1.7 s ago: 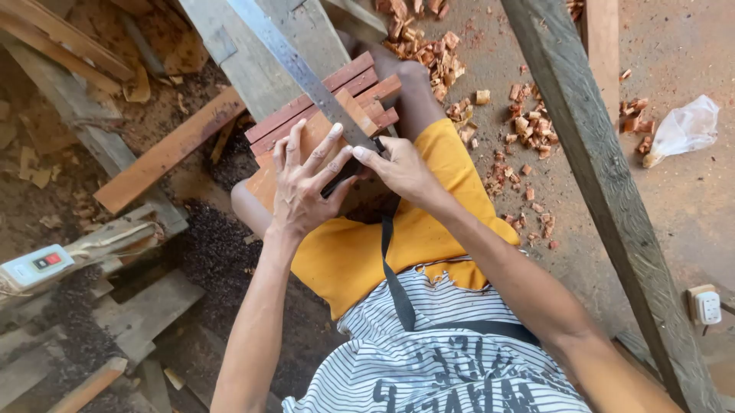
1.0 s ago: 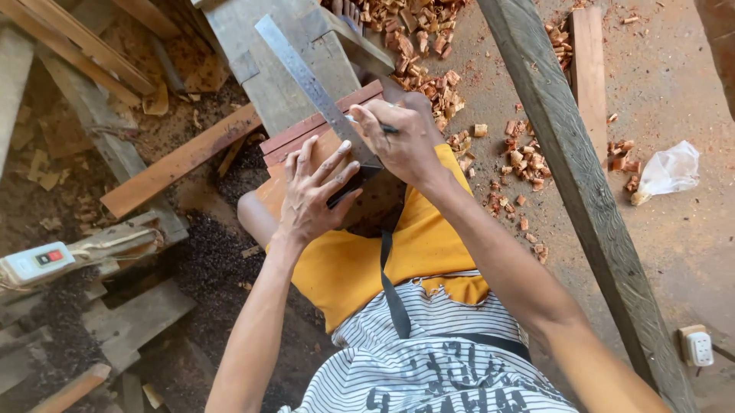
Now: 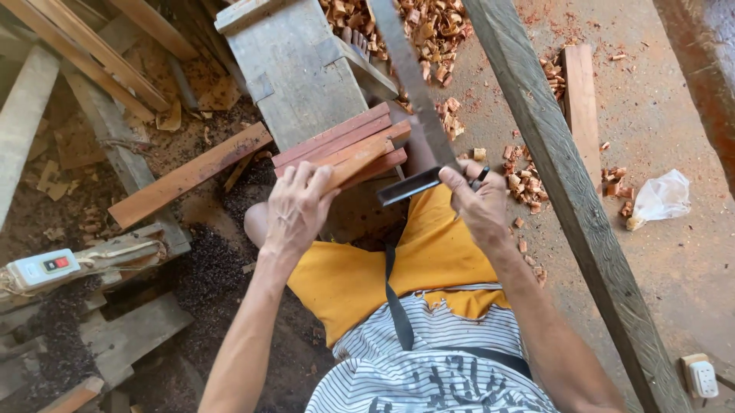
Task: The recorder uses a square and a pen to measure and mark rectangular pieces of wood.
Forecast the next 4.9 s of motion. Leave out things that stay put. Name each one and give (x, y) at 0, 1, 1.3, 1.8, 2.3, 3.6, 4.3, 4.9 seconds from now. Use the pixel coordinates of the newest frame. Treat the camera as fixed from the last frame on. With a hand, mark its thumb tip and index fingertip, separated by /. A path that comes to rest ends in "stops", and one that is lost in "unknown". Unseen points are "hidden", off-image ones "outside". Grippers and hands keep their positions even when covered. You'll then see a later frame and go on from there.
metal try square with black handle: (423, 106) (345, 111) (344, 111) (344, 112) (346, 115) (409, 116) (339, 128) (355, 137)
pen with black cap: (474, 186) (403, 187) (403, 187) (404, 186) (419, 155) (466, 195) (409, 197) (422, 199)
orange-brown wood block: (342, 168) (342, 182) (343, 182) (342, 182) (337, 184) (333, 175) (319, 190) (323, 195)
left hand: (336, 193)/(328, 171) (362, 198)/(367, 165) (363, 198)/(368, 165) (362, 197)/(367, 164) (360, 198)/(365, 166) (330, 214)/(331, 183) (363, 204)/(365, 178) (360, 200)/(367, 178)
right hand: (446, 171)/(442, 175) (380, 172)/(373, 178) (380, 173)/(373, 177) (380, 173)/(371, 174) (414, 134)/(395, 143) (437, 190)/(430, 187) (387, 194)/(385, 201) (400, 202)/(397, 205)

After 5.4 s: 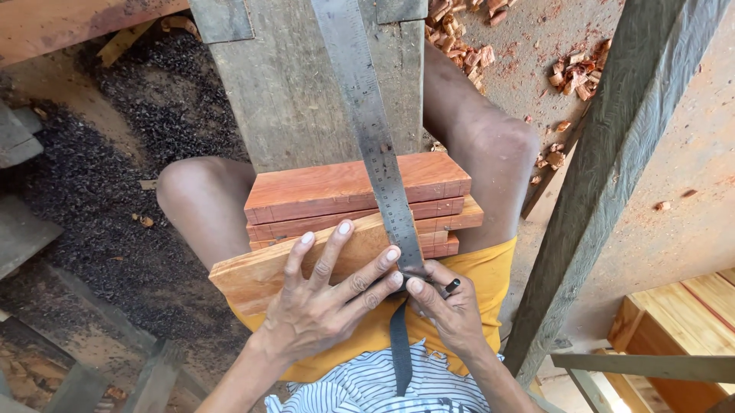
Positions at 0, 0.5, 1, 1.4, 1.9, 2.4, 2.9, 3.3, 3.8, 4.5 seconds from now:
metal try square with black handle: (374, 143) (373, 146) (382, 151) (389, 161) (592, 268) (557, 260) (418, 212) (363, 178) (366, 183) (370, 201)
pen with black cap: (442, 293) (498, 302) (482, 319) (459, 296) (569, 358) (548, 352) (462, 303) (413, 273) (414, 277) (503, 295)
orange-brown wood block: (312, 264) (314, 267) (316, 266) (321, 298) (321, 305) (307, 280) (338, 337) (319, 290) stops
left hand: (374, 296)/(396, 270) (371, 294)/(397, 270) (374, 292)/(401, 268) (388, 326)/(403, 292) (378, 279)/(394, 238) (198, 307)/(229, 296) (359, 356)/(325, 323) (366, 293)/(387, 276) stops
right hand: (415, 285)/(402, 274) (481, 280)/(480, 257) (465, 294)/(458, 278) (432, 290)/(427, 284) (561, 337)/(548, 328) (533, 338)/(520, 324) (440, 299)/(431, 290) (395, 257)/(384, 251) (396, 262)/(387, 252) (537, 293)/(489, 273)

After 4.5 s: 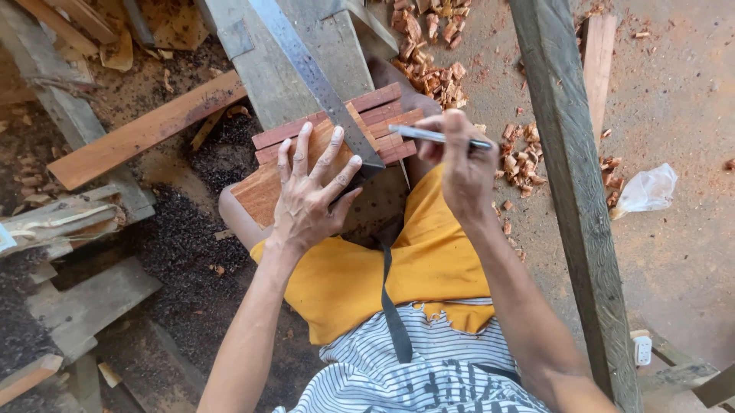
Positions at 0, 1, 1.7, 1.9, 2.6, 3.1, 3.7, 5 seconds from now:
metal try square with black handle: (327, 98) (347, 87) (394, 201) (376, 173) (350, 128) (352, 124) (352, 123) (422, 191)
pen with black cap: (439, 137) (416, 160) (449, 206) (438, 187) (425, 102) (401, 120) (401, 120) (485, 228)
orange-brown wood block: (305, 164) (313, 163) (314, 165) (314, 165) (309, 144) (314, 145) (319, 150) (330, 190)
left hand: (356, 192)/(356, 162) (350, 210)/(340, 160) (364, 213)/(350, 183) (347, 207)/(341, 183) (327, 146)/(311, 129) (332, 145)/(313, 126) (332, 145)/(314, 126) (369, 228)/(364, 214)
right hand: (457, 119)/(423, 125) (387, 155)/(386, 161) (425, 206)/(425, 198) (413, 194)/(424, 187) (428, 84)/(423, 87) (386, 123)/(381, 107) (386, 124)/(379, 109) (462, 242)/(473, 194)

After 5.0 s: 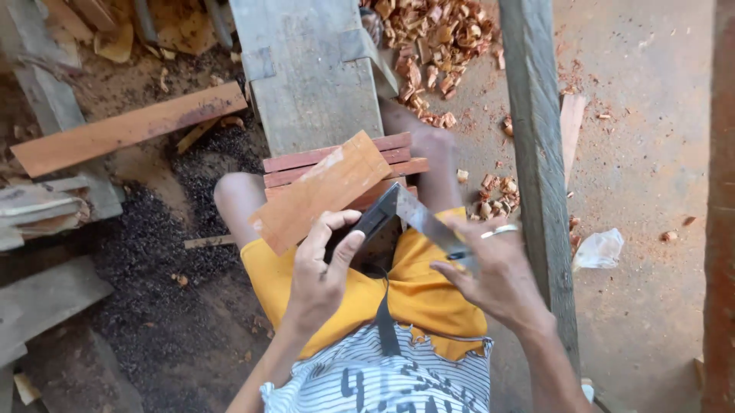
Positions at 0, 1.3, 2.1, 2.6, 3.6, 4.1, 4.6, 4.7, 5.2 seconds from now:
metal try square with black handle: (411, 210) (347, 161) (349, 158) (354, 159) (346, 155) (466, 263) (402, 266) (388, 267) (444, 221)
pen with black cap: (462, 255) (453, 203) (415, 158) (406, 176) (462, 261) (444, 302) hidden hidden hidden
orange-brown wood block: (322, 192) (299, 152) (299, 146) (303, 144) (304, 161) (339, 165) outside outside outside
left hand: (355, 237)/(351, 222) (304, 178)/(289, 159) (310, 183)/(297, 156) (312, 184)/(300, 153) (304, 174)/(284, 154) (315, 191)/(320, 162) outside outside outside
right hand: (438, 264)/(457, 221) (423, 185)/(419, 172) (427, 141)/(410, 142) (384, 167)/(384, 151) (437, 228)/(416, 231) (470, 262)/(434, 262) (399, 309)/(393, 291) (379, 301)/(384, 277) (389, 296)/(388, 276)

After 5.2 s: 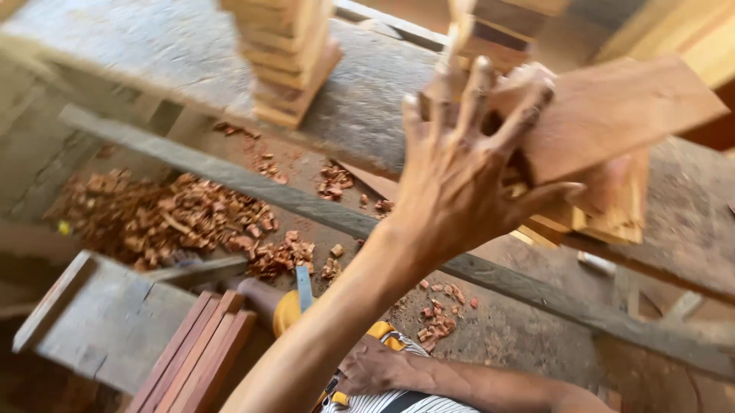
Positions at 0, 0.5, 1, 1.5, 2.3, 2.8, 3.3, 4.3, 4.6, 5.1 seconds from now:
metal try square with black handle: (305, 296) (341, 288) (306, 281) (297, 270) (204, 291) (153, 356) (157, 352) (160, 351) (152, 350) (144, 352)
pen with black cap: hidden hidden (350, 297) (343, 294) (295, 317) (251, 355) (239, 365) (238, 363) (253, 310) (174, 346)
reddish wood block with pale streak: (220, 365) (220, 365) (220, 365) (225, 371) (172, 391) (163, 400) (171, 393) (172, 393) (172, 393) (167, 411)
right hand: (333, 380)/(323, 368) (388, 324)/(386, 316) (329, 295)/(346, 295) (321, 289)/(338, 292) (272, 320)/(279, 321) (226, 371)/(231, 373) (216, 371)/(221, 372) (214, 371)/(218, 374) (231, 317)/(229, 337) (158, 355)/(151, 350)

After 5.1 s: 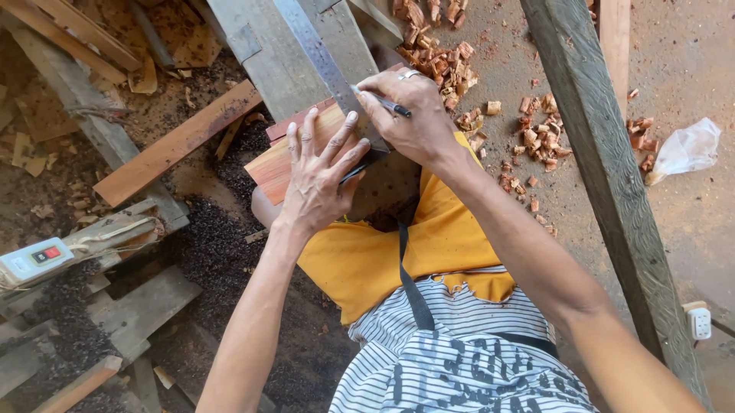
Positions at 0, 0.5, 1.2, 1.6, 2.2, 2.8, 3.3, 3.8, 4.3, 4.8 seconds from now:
metal try square with black handle: (331, 77) (330, 74) (423, 61) (331, 64) (330, 57) (328, 55) (334, 58) (329, 57) (353, 80) (336, 81)
pen with black cap: (384, 102) (424, 142) (488, 155) (414, 154) (408, 154) (410, 152) (447, 120) (427, 141) (434, 162) (425, 172)
reddish wood block with pale streak: (312, 151) (319, 142) (337, 138) (343, 151) (345, 149) (348, 148) (346, 150) (346, 149) (349, 148) (334, 157)
left hand: (357, 177)/(367, 143) (355, 177)/(366, 143) (335, 157)/(325, 116) (383, 178)/(364, 120) (370, 168)/(372, 130) (372, 167)/(373, 131) (371, 166)/(373, 131) (371, 169)/(373, 132) (349, 196)/(347, 155) (378, 182)/(383, 144)
right hand: (364, 97)/(360, 86) (399, 133)/(404, 155) (460, 145)/(454, 140) (387, 141)/(384, 144) (386, 136)/(380, 141) (387, 135)/(380, 141) (452, 112)/(437, 112) (413, 136)/(409, 137) (405, 157)/(402, 160) (401, 161)/(398, 165)

